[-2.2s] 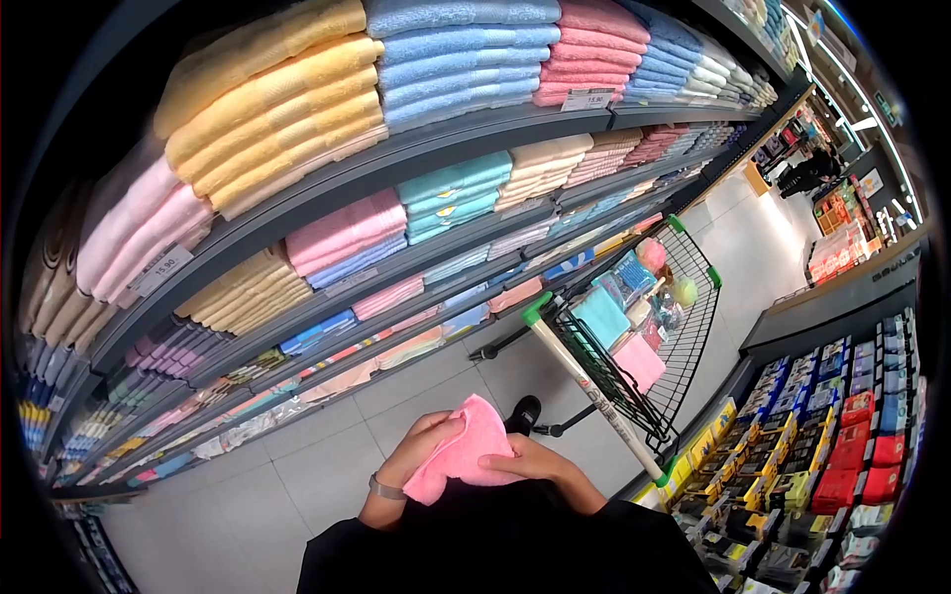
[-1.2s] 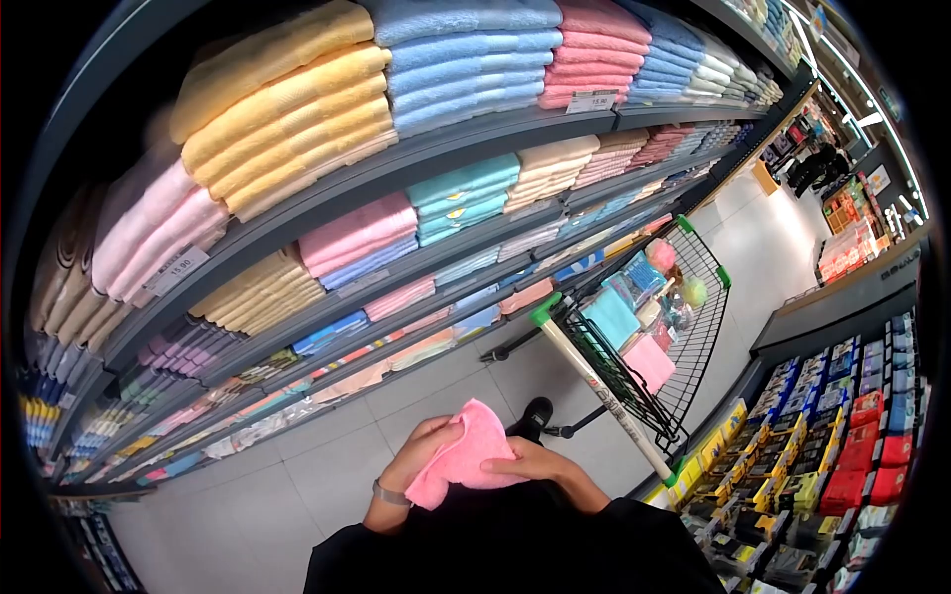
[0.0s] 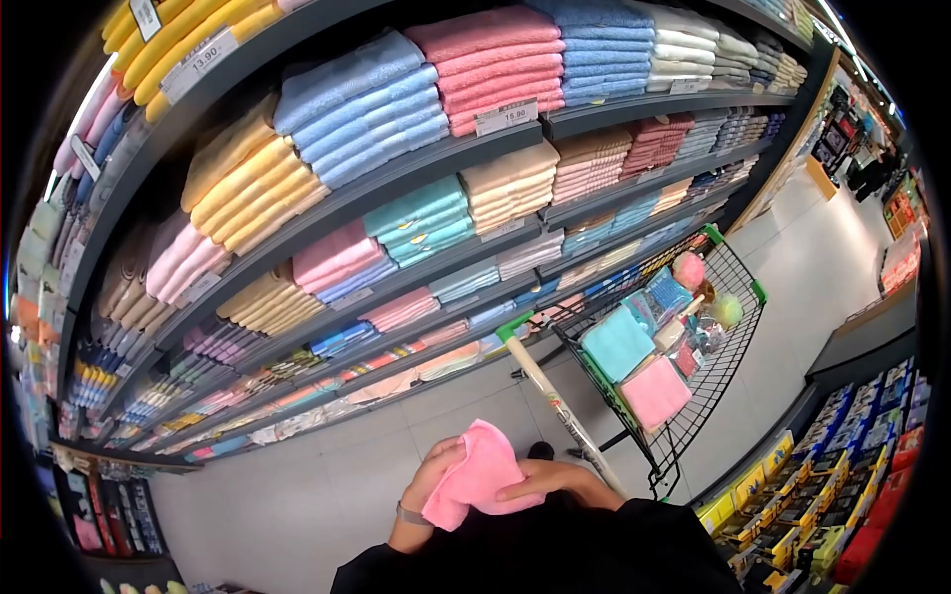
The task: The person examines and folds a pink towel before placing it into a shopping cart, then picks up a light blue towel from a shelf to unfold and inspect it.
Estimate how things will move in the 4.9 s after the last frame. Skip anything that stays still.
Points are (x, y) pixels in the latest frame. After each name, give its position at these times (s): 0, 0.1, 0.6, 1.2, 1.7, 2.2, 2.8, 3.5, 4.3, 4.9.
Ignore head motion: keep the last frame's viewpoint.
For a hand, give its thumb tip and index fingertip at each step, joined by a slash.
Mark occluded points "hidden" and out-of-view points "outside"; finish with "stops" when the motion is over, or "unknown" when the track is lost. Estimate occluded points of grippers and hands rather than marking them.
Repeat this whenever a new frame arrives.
pink towel: (480, 472) (478, 477) (416, 488) (393, 490) (400, 487) (407, 486) (392, 468) (434, 435) (438, 445) (415, 436)
left hand: (461, 449)/(478, 443) (458, 453)/(476, 447) (388, 464)/(408, 462) (368, 466)/(386, 462) (373, 464)/(392, 458) (379, 465)/(399, 459) (360, 438)/(374, 433) (434, 468)/(408, 424) (402, 464)/(415, 446) (344, 422)/(346, 407)
right hand: (498, 497)/(490, 487) (497, 501)/(489, 490) (433, 514)/(434, 499) (405, 515)/(412, 500) (416, 513)/(420, 501) (425, 511)/(426, 498) (416, 498)/(419, 487) (432, 442)/(426, 446) (440, 443)/(439, 433) (470, 424)/(467, 411)

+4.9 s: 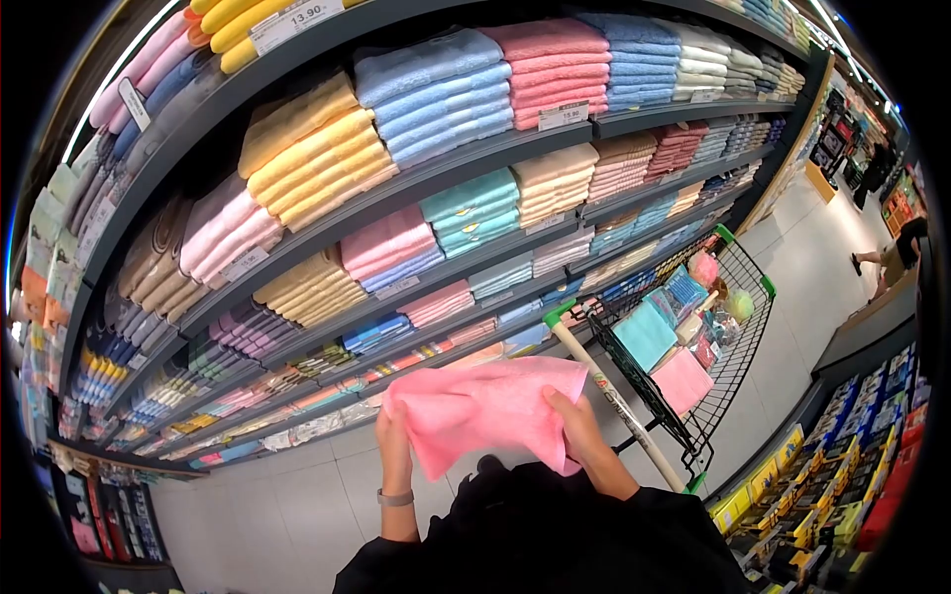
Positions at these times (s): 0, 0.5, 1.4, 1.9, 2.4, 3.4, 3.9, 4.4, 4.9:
pink towel: (484, 411) (526, 395) (494, 416) (496, 413) (479, 417) (477, 424) (475, 418) (520, 431) (539, 433)
left hand: (403, 404)/(404, 389) (522, 454)/(496, 400) (494, 432)/(502, 427) (503, 432)/(510, 433) (404, 406)/(417, 398) (402, 407)/(415, 397) (345, 410)/(356, 402) (372, 437)/(380, 442) (454, 434)/(457, 413)
right hand: (547, 390)/(538, 381) (509, 422)/(499, 418) (494, 430)/(491, 432) (511, 424)/(498, 433) (550, 387)/(538, 399) (549, 396)/(540, 407) (603, 371)/(592, 382) (668, 369)/(641, 358) (612, 419)/(556, 418)

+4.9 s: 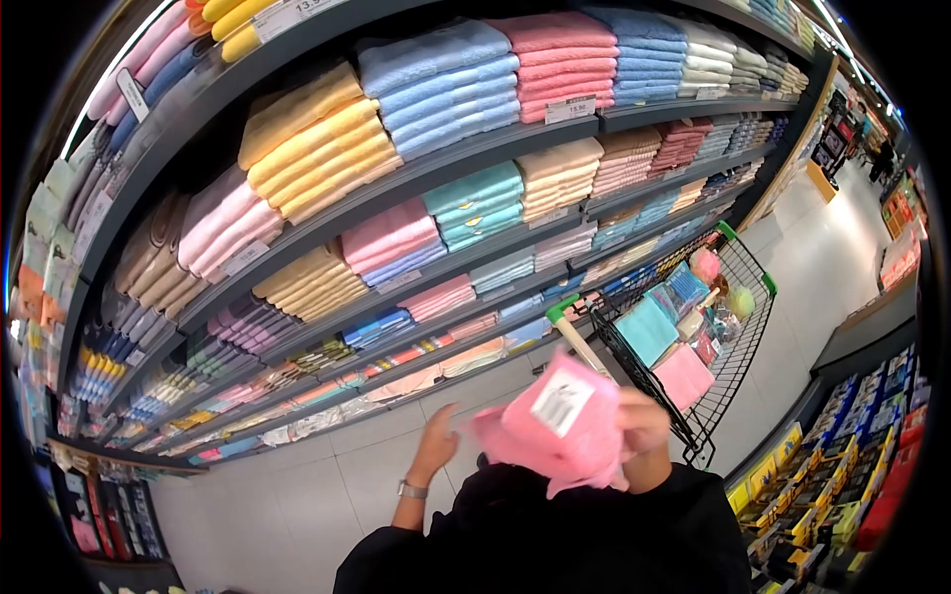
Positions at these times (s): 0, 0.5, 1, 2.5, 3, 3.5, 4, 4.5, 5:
pink towel: (550, 431) (531, 443) (527, 421) (507, 414) (507, 412) (502, 390) (532, 411) (476, 435) (469, 402)
left hand: (457, 430)/(460, 409) (566, 478)/(580, 441) (550, 472)/(554, 432) (512, 437)/(505, 405) (482, 433)/(487, 421) (500, 424)/(492, 401) (483, 439)/(491, 419) (437, 399)/(449, 382) (385, 388)/(381, 381)
right hand: (624, 416)/(567, 416) (563, 414)/(509, 423) (558, 345)/(534, 357) (523, 426)/(506, 423) (551, 392)/(533, 397) (537, 414)/(520, 398) (586, 376)/(559, 373) (524, 417)/(484, 425) (543, 386)/(534, 381)

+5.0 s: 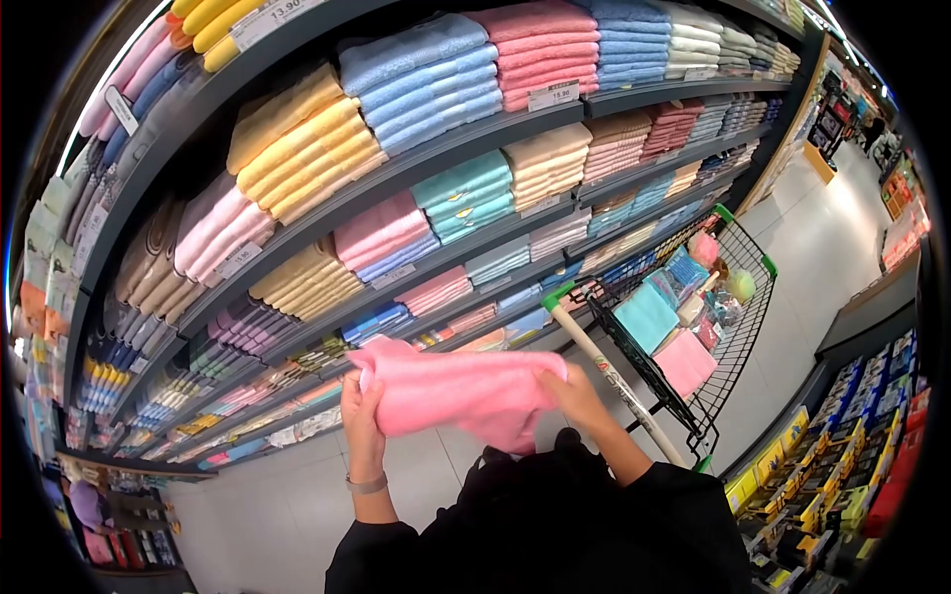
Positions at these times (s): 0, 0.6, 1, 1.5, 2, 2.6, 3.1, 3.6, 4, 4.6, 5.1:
pink towel: (461, 392) (474, 423) (518, 401) (470, 415) (437, 393) (497, 412) (428, 399) (438, 426) (433, 428) (452, 391) (430, 405)
left hand: (377, 380)/(373, 375) (386, 412)/(369, 394) (538, 434)/(534, 407) (508, 413)/(505, 388) (457, 403)/(436, 363) (512, 419)/(495, 389) (404, 375)/(404, 355) (374, 393)/(386, 367) (392, 400)/(399, 371) (337, 387)/(363, 363) (372, 383)/(395, 369)
right hand: (536, 374)/(527, 369) (545, 398)/(525, 384) (536, 348)/(514, 349) (529, 395)/(515, 398) (507, 439)/(489, 436) (514, 376)/(512, 373) (522, 398)/(515, 388) (510, 400)/(493, 411) (509, 408)/(496, 419) (582, 343)/(561, 339) (510, 402)/(489, 405)

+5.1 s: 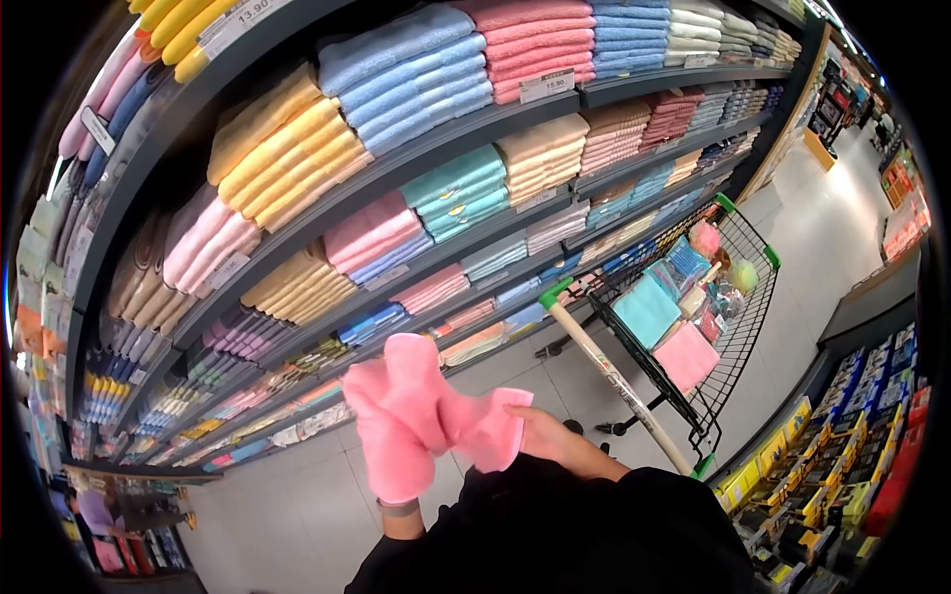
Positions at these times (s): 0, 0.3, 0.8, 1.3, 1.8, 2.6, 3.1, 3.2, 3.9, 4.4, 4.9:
pink towel: (425, 414) (464, 424) (482, 432) (483, 437) (451, 429) (458, 434) (509, 418) (514, 417) (510, 417) (506, 417) (501, 412)
left hand: (364, 398)/(387, 382) (431, 423)/(450, 413) (466, 435)/(479, 428) (465, 441)/(475, 434) (421, 416)/(431, 412) (428, 431)/(427, 419) (483, 443)/(491, 429) (491, 443)/(489, 408) (488, 422)/(487, 408) (482, 404)/(490, 403) (467, 402)/(479, 404)
right hand: (508, 407)/(487, 409) (518, 395)/(491, 393) (516, 405)/(498, 400) (516, 411)/(502, 413) (510, 433)/(503, 441) (515, 421)/(506, 429) (522, 413)/(507, 414) (521, 413)/(507, 411) (497, 440)/(509, 438) (494, 447)/(503, 439) (497, 439)/(504, 430)

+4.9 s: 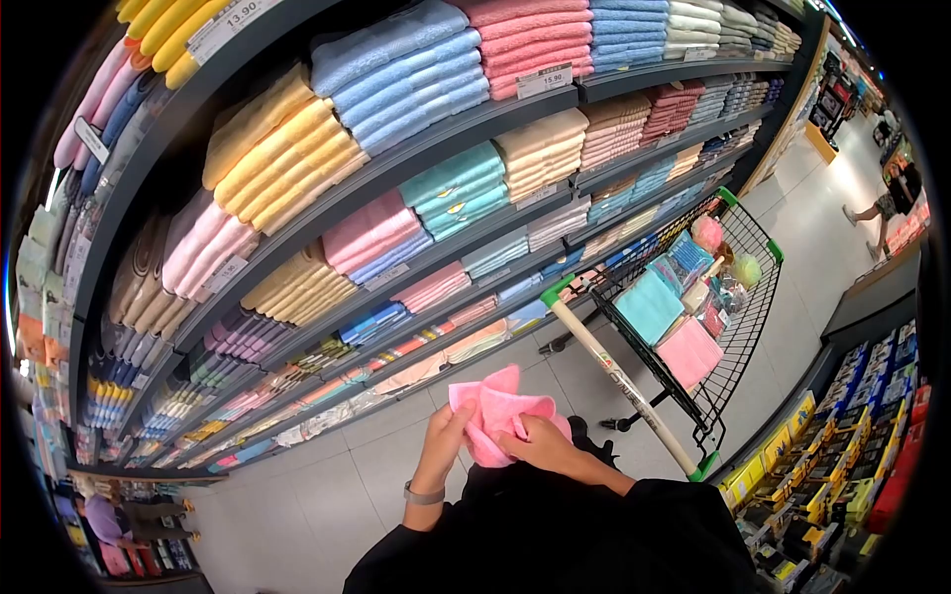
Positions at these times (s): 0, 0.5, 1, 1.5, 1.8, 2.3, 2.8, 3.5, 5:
pink towel: (502, 413) (474, 395) (467, 400) (466, 398) (470, 402) (490, 402) (511, 403) (518, 389) (522, 420)
left hand: (468, 403)/(480, 405) (390, 395)/(404, 405) (366, 400)/(383, 403) (329, 403)/(347, 403) (341, 403)/(356, 406) (458, 396)/(459, 391) (496, 408)/(498, 390) (518, 413)/(518, 391) (502, 426)/(495, 410)
right hand: (499, 440)/(505, 430) (524, 414)/(524, 409) (533, 406)/(544, 399) (591, 359)/(580, 362) (594, 356)/(582, 362) (519, 397)/(507, 401) (522, 396)/(511, 395) (524, 401)/(509, 403) (525, 407)/(512, 415)

